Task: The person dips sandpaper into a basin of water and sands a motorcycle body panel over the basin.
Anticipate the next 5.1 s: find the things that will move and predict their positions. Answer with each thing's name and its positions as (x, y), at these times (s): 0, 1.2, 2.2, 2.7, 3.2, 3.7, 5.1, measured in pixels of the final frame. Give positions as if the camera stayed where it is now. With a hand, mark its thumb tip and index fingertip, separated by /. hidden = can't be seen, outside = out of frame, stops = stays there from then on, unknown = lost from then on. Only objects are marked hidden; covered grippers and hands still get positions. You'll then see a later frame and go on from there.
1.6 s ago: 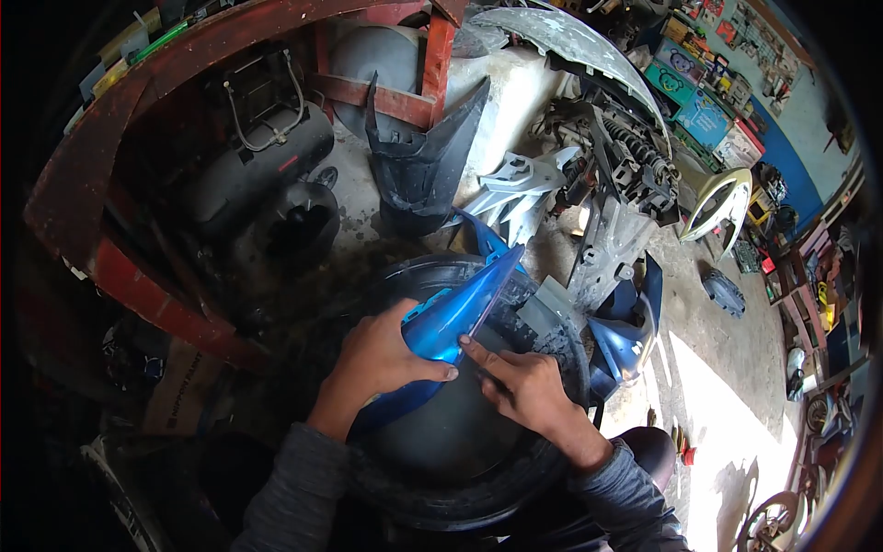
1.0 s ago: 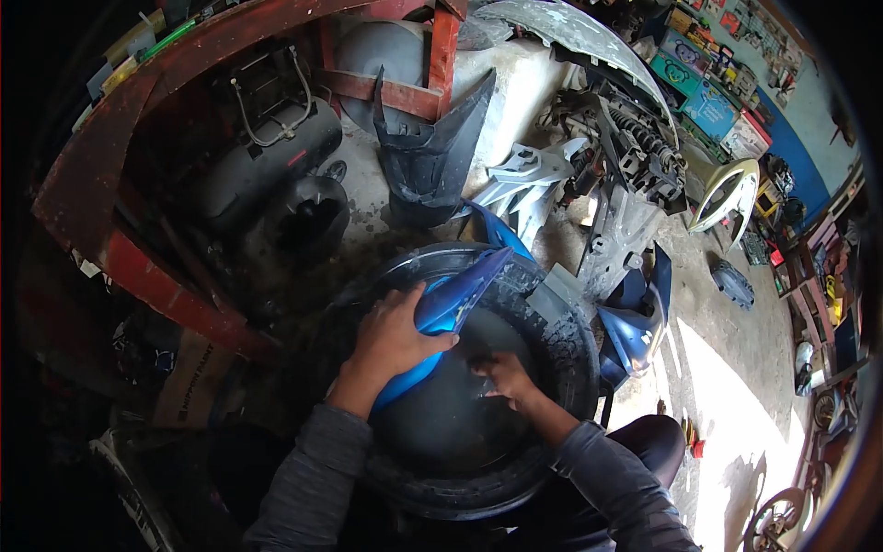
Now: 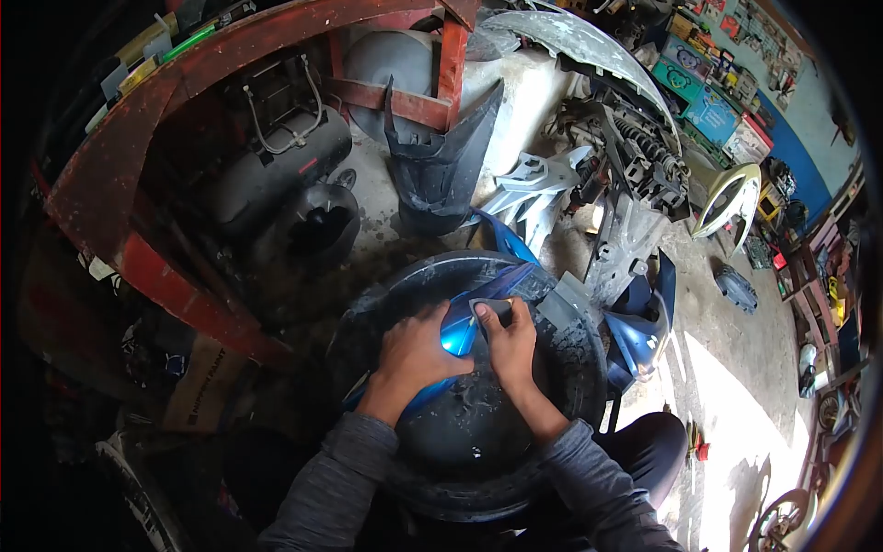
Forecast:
grey piece of sandpaper: (491, 310) (500, 316) (490, 323) (474, 334) (473, 336) (494, 312) (485, 332)
right hand: (474, 310)/(491, 313) (504, 311)/(497, 300) (509, 326)/(503, 309) (493, 359)/(469, 324) (490, 355)/(468, 318) (514, 323)/(500, 290) (493, 360)/(476, 319)

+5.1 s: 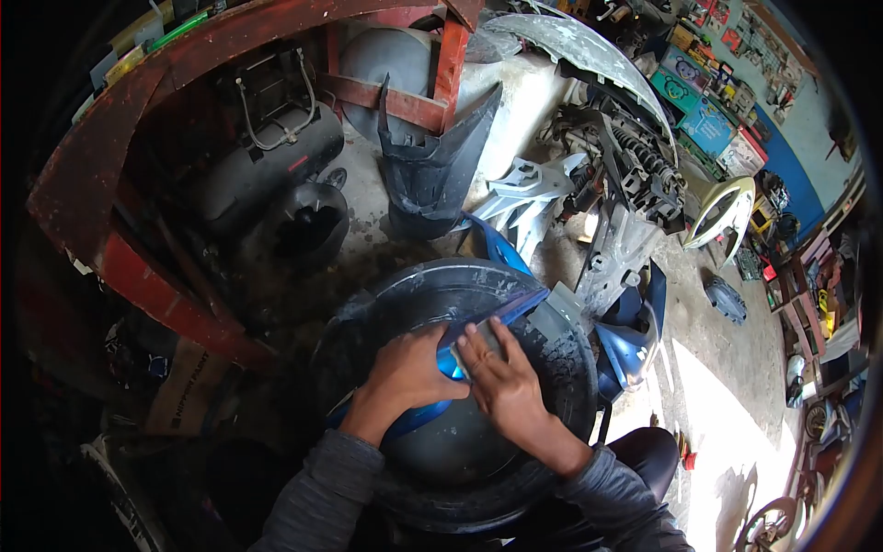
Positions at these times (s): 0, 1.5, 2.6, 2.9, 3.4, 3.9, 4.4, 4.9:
blue motorcycle body panel: (444, 356) (448, 355) (452, 353) (452, 351) (453, 351) (455, 351) (453, 353) (457, 334)
grey piece of sandpaper: (476, 345) (489, 341) (507, 333) (499, 343) (497, 344) (510, 335) (505, 339) (522, 340)
right hand: (484, 374)/(468, 332) (480, 378)/(469, 339) (491, 361)/(484, 326) (485, 374)/(480, 339) (486, 383)/(482, 342) (490, 371)/(483, 334) (488, 372)/(480, 336) (524, 358)/(518, 316)

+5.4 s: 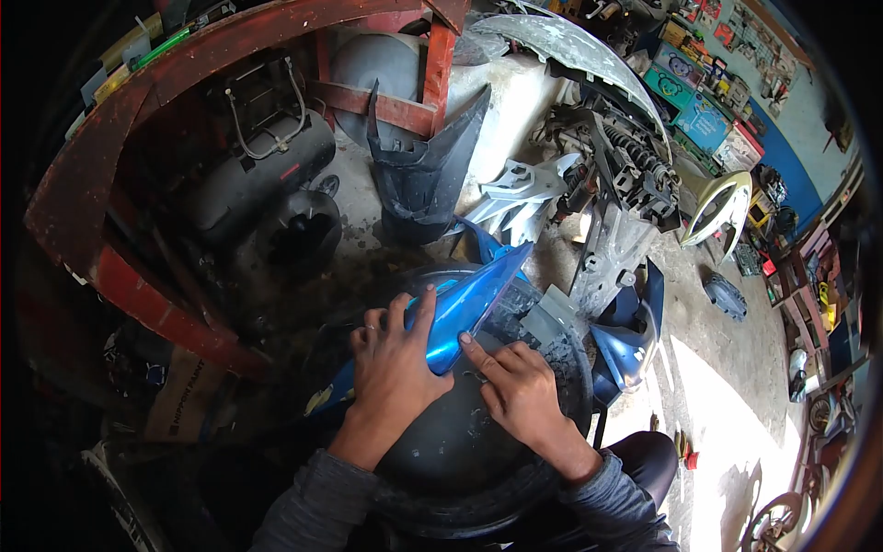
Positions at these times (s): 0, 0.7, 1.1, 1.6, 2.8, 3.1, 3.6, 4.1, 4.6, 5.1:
grey piece of sandpaper: (493, 362) (512, 355) (518, 355) (489, 358) (469, 345) (469, 350) (470, 344) stops
left hand: (438, 370)/(427, 286) (448, 386)/(435, 296) (447, 390)/(432, 300) stops
right hand: (492, 380)/(466, 331) (508, 339)/(515, 338) (516, 338)/(510, 334) (486, 364)/(480, 345) (470, 358)/(462, 339) (470, 359)/(462, 341) (468, 358)/(461, 341) (471, 350)/(468, 333) (473, 355)/(467, 337) (470, 356)/(464, 339)

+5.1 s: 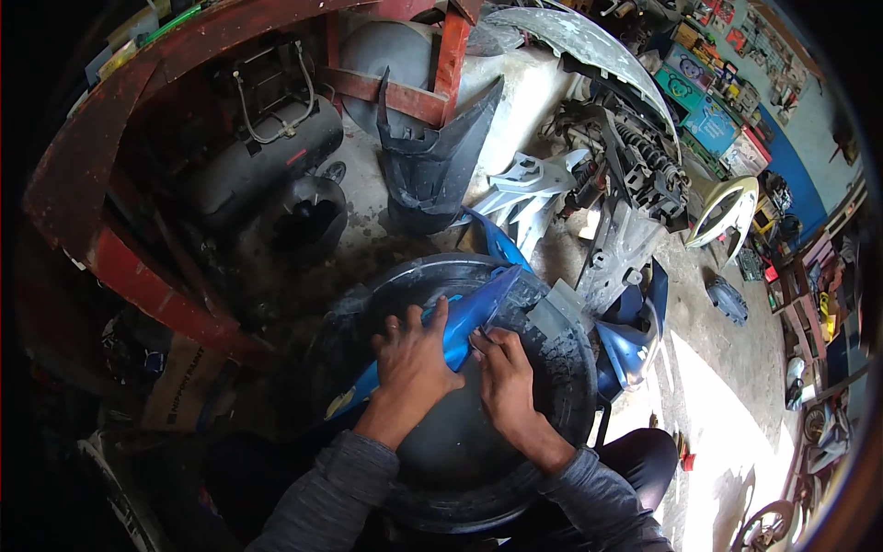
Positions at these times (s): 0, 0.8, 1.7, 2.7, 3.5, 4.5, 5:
grey piece of sandpaper: (481, 335) (484, 330) (485, 329) (502, 343) (490, 335) (485, 329) (487, 326)
right hand: (479, 350)/(474, 331) (485, 345)/(479, 326) (485, 349)/(478, 331) (499, 363)/(479, 321) (484, 347)/(477, 325) stops

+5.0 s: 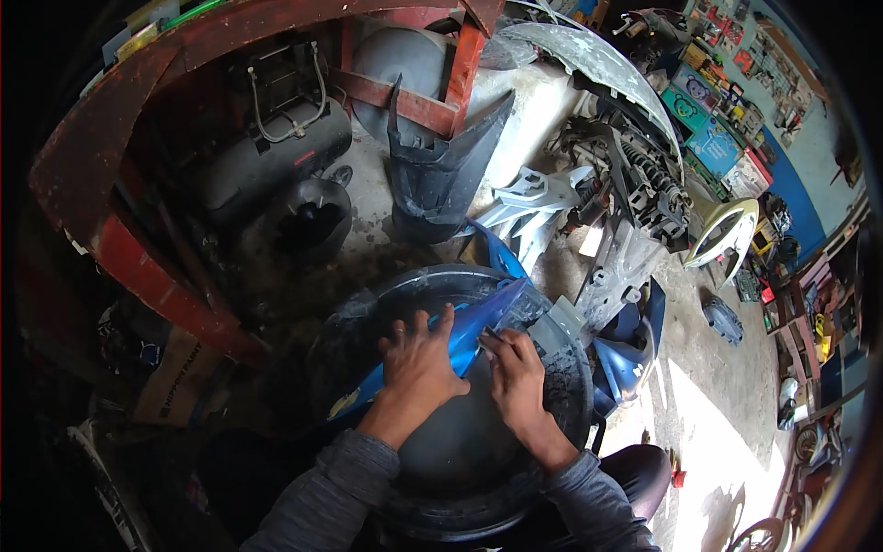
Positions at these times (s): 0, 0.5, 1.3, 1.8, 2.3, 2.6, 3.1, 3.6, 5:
right hand: (490, 356)/(482, 338) (493, 356)/(484, 336) (492, 363)/(484, 339) (491, 362)/(485, 326) (488, 365)/(481, 326) (492, 365)/(483, 326) (485, 372)/(481, 332) (476, 379)/(473, 339) (485, 372)/(488, 329)

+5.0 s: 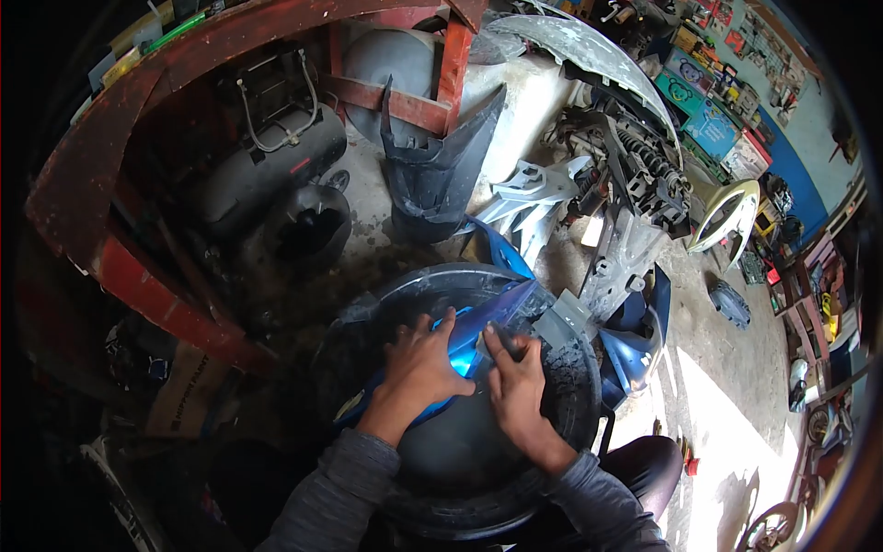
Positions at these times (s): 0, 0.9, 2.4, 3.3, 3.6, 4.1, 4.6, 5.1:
grey piece of sandpaper: (497, 344) (508, 330) (496, 341) (501, 334) (515, 328) (507, 339) (508, 347) (508, 346)
right hand: (490, 369)/(489, 327) (497, 363)/(497, 322) (496, 363)/(496, 322) (498, 354)/(493, 320) (518, 342)/(506, 333) (507, 351)/(505, 319) (509, 354)/(505, 325) (503, 355)/(496, 328)

